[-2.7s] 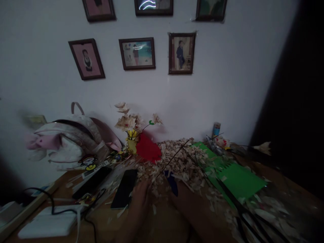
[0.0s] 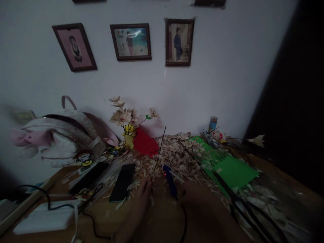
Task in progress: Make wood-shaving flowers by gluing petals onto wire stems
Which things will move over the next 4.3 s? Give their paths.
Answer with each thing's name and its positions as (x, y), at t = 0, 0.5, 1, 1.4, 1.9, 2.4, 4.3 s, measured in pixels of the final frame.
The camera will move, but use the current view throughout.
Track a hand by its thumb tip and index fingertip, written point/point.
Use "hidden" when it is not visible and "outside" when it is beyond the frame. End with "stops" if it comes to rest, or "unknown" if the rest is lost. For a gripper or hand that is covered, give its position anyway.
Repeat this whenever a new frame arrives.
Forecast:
thin brown wire stem: (159, 151) (151, 150) (150, 153) (150, 156) (148, 157) (148, 159) (149, 162)
right hand: (180, 205)/(181, 203) (156, 207)/(152, 205) (156, 199)/(152, 201) (160, 191)/(157, 190) (161, 193)/(158, 191) (161, 188)/(156, 188) (163, 189)/(159, 188)

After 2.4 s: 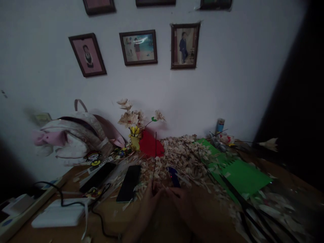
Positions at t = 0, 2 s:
left hand: (164, 187)/(160, 184) (166, 190)/(156, 190)

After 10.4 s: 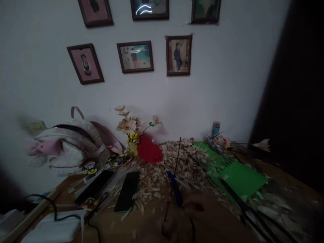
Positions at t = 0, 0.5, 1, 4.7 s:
thin brown wire stem: hidden hidden (139, 167) (134, 157)
right hand: (187, 211)/(182, 210) (198, 210)/(191, 213) (197, 217)/(194, 218) (174, 218)/(173, 224)

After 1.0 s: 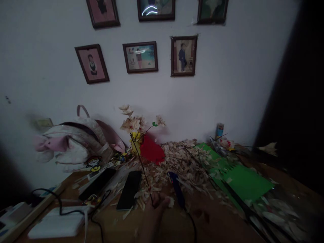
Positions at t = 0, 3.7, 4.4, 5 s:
thin brown wire stem: (142, 166) (137, 156) (115, 152) (131, 155)
left hand: (169, 197)/(156, 205) (140, 178)/(139, 185) (125, 177)/(124, 185) (132, 177)/(131, 183)
right hand: (199, 218)/(196, 220) (176, 218)/(175, 224) (172, 219)/(172, 224) (144, 199)/(141, 202)

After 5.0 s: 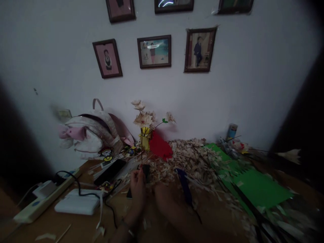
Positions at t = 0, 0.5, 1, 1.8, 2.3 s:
thin brown wire stem: (142, 148) (166, 167) (172, 171) stops
pale wood-shaving petal: hidden (171, 201) (173, 200) (181, 198) (179, 195)
left hand: (142, 169)/(141, 174) (160, 180)/(158, 183) (163, 184)/(162, 184) (180, 196)/(179, 197) (181, 198)/(180, 200)
right hand: (152, 190)/(149, 193) (178, 204)/(172, 200) (179, 199)/(174, 197) (183, 194)/(181, 188) (182, 195)/(178, 191)

